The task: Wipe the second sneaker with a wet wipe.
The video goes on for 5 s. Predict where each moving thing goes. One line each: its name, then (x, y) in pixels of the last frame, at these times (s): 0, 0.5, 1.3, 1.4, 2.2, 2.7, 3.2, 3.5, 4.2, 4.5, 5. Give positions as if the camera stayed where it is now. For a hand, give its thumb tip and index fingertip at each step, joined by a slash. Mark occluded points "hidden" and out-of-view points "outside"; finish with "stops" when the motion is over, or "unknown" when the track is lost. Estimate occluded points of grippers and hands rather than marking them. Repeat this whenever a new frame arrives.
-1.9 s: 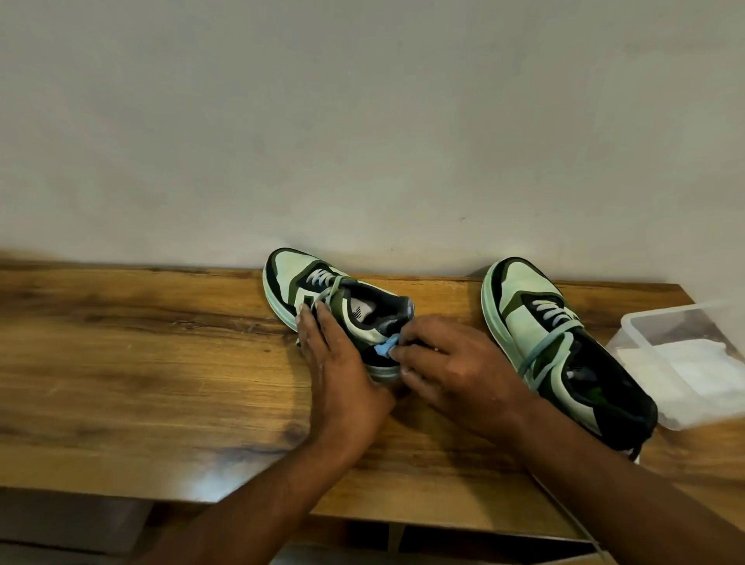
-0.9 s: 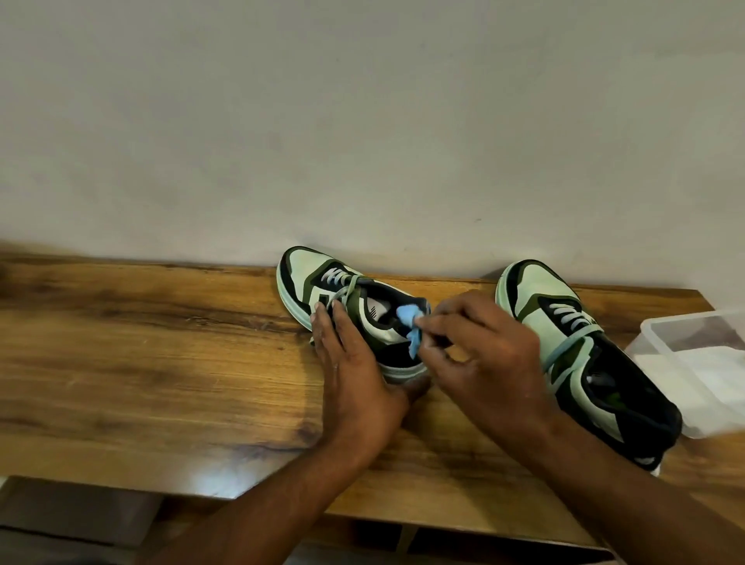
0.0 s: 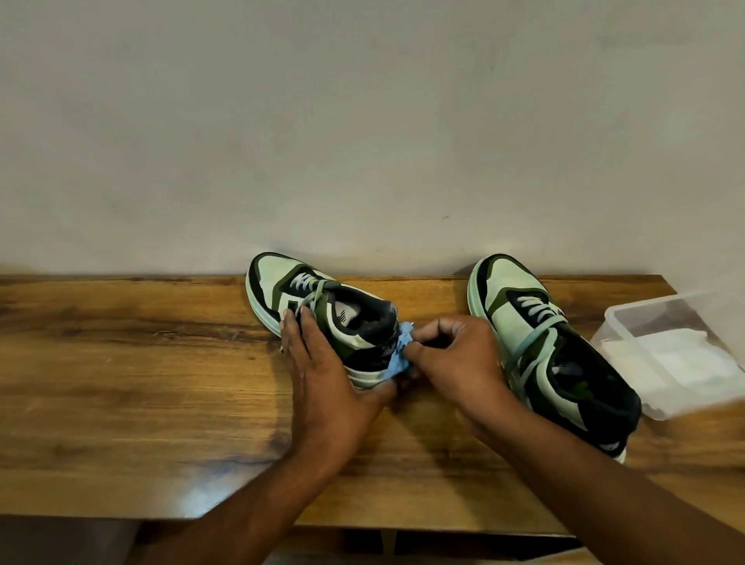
mint green and black sneaker: (321, 315) (321, 314) (319, 313) (320, 313) (321, 314) (319, 315) (310, 324) (328, 338) (334, 334) (336, 334) (345, 333)
blue wet wipe: (400, 351) (399, 347) (399, 332) (400, 344) (397, 325) (379, 327) (366, 390) (351, 441) (323, 397) (343, 356) (324, 390)
left hand: (397, 375)/(298, 303) (397, 375)/(299, 302) (406, 369)/(298, 303) (403, 370)/(298, 302) (406, 367)/(297, 303) (402, 373)/(298, 304) (368, 373)/(298, 310) (350, 388)/(309, 323) (310, 370)/(304, 330) (310, 370)/(306, 330) (312, 366)/(310, 327)
right hand: (401, 346)/(406, 343) (401, 341)/(404, 337) (401, 335)/(405, 330) (401, 341)/(406, 337) (407, 316)/(396, 305) (398, 323)/(390, 312) (376, 380)/(372, 371) (367, 423)/(359, 416) (336, 427)/(324, 410) (354, 383)/(350, 368) (340, 416)/(330, 406)

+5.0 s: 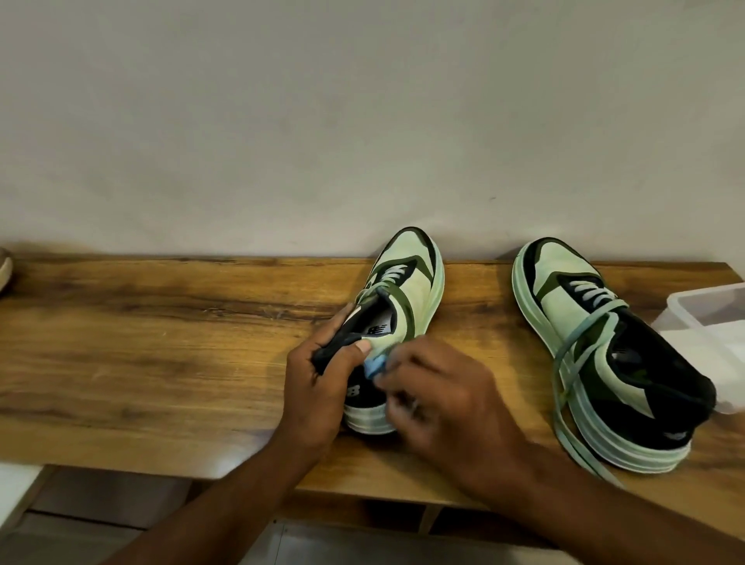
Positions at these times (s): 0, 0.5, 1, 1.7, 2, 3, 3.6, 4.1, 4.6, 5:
mint green and black sneaker: (393, 312) (402, 309) (393, 314) (371, 299) (371, 297) (403, 285) (410, 284) stops
blue wet wipe: (376, 366) (386, 345) (407, 326) (394, 312) (398, 303) (354, 343) (392, 318) (396, 308) (389, 308) (388, 312)
left hand: (363, 343)/(357, 306) (351, 333)/(354, 330) (328, 320)/(339, 314) (345, 336)/(308, 292) (343, 390)/(304, 291) (374, 365)/(351, 281) (373, 371)/(353, 280) (374, 371)/(353, 281) (375, 367)/(351, 279) (393, 350)/(370, 277)
right hand: (391, 392)/(383, 382) (399, 371)/(391, 356) (420, 341)/(410, 319) (409, 333)/(396, 298) (413, 320)/(399, 293) (376, 364)/(359, 343) (410, 325)/(393, 308) (411, 320)/(400, 305) (404, 324)/(391, 301) (403, 330)/(393, 305)

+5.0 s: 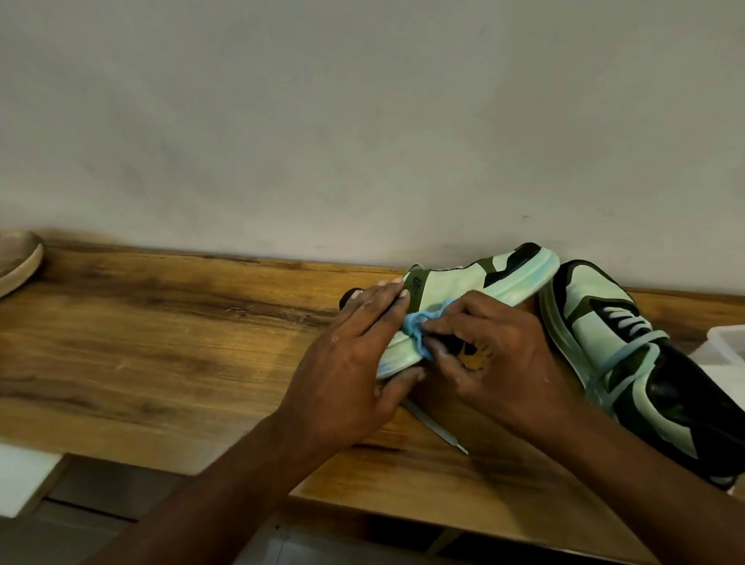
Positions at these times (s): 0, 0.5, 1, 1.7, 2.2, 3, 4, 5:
blue wet wipe: (419, 326) (440, 319) (437, 316) (440, 320) (446, 311) (455, 307) (416, 326) (459, 301)
right hand: (433, 346)/(425, 320) (452, 335)/(444, 314) (442, 334)/(438, 316) (443, 341)/(447, 336) (453, 334)/(447, 314) (461, 326)/(458, 312) (428, 356)/(419, 342) (466, 322)/(462, 302)

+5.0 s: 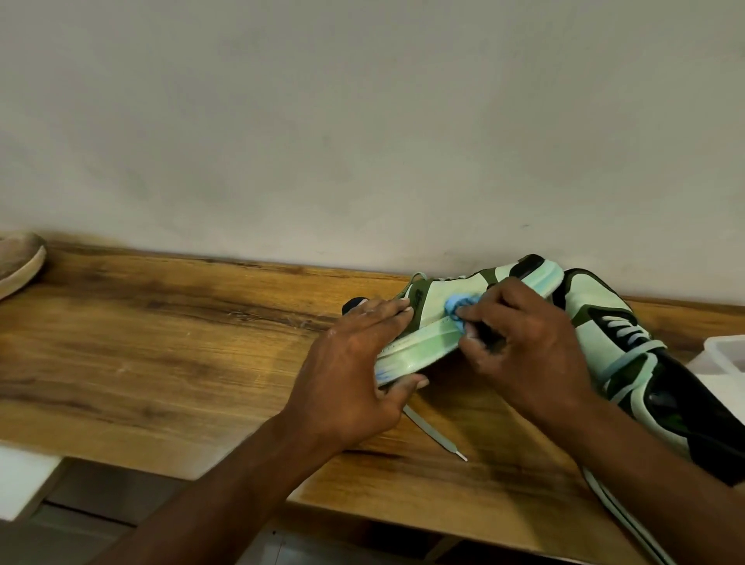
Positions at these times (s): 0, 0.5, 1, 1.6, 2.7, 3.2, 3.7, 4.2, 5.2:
blue wet wipe: (459, 309) (430, 321) (420, 334) (466, 305) (463, 310) (452, 319) (486, 300) (488, 291) (458, 317)
left hand: (425, 382)/(408, 308) (419, 380)/(410, 311) (410, 379)/(408, 314) (413, 376)/(408, 312) (394, 379)/(395, 313) (434, 361)/(427, 306) stops
right hand: (466, 329)/(462, 309) (437, 352)/(426, 328) (429, 370)/(419, 350) (473, 330)/(467, 306) (467, 336)/(462, 320) (457, 350)/(449, 327) (489, 323)/(485, 305) (493, 318)/(485, 294) (473, 342)/(463, 325)

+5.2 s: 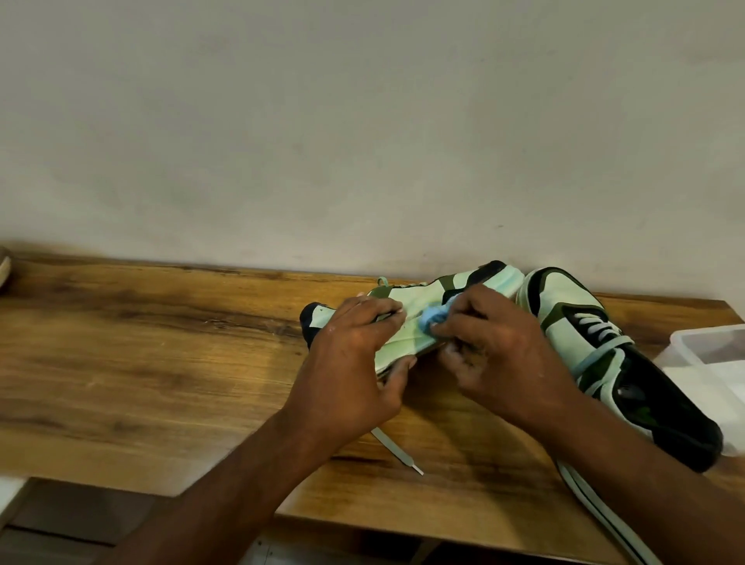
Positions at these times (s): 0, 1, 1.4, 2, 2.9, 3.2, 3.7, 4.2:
mint green and black sneaker: (407, 315) (370, 324) (365, 325) (367, 326) (364, 324) (356, 321) stops
blue wet wipe: (433, 319) (444, 301) (441, 315) (463, 295) (474, 292) (466, 298) (469, 303) (470, 306)
left hand: (408, 363)/(403, 313) (382, 361)/(368, 302) (408, 356)/(402, 302) (411, 355)/(405, 307) (409, 355)/(404, 309) (396, 351)/(394, 308) (391, 355)/(390, 311) (385, 356)/(387, 311)
right hand: (448, 344)/(438, 327) (455, 328)/(442, 299) (455, 336)/(441, 314) (469, 316)/(459, 291) (481, 312)/(469, 289) (475, 312)/(467, 292) (485, 309)/(471, 284) (482, 313)/(467, 287)

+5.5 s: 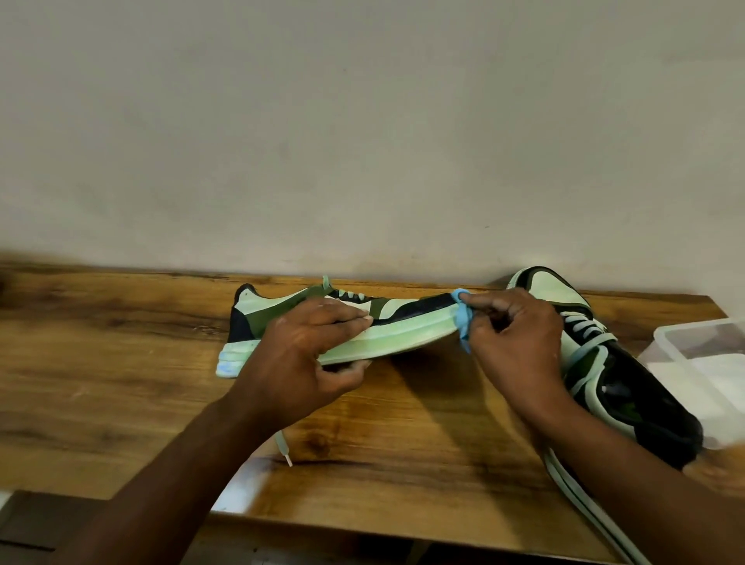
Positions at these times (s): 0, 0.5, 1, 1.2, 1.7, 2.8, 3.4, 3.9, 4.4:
mint green and black sneaker: (336, 325) (338, 325) (338, 326) (335, 325) (328, 318) (350, 325) (348, 323) (347, 319) (354, 327)
blue wet wipe: (463, 316) (464, 317) (460, 315) (403, 324) (447, 351) (429, 384) (403, 395) (394, 398) (419, 407)
left hand: (364, 360)/(369, 318) (363, 364)/(368, 322) (361, 366)/(367, 323) (358, 365)/(365, 320) (339, 360)/(345, 322) (346, 386)/(364, 344) (388, 403)/(383, 357) (381, 402)/(377, 359) (393, 423)/(373, 380)
right hand: (479, 310)/(463, 286) (481, 311)/(462, 291) (473, 307)/(457, 285) (423, 344)/(398, 321) (457, 339)/(451, 315) (439, 381)/(438, 350) (415, 408)/(407, 393) (409, 411)/(399, 399) (418, 406)/(427, 399)

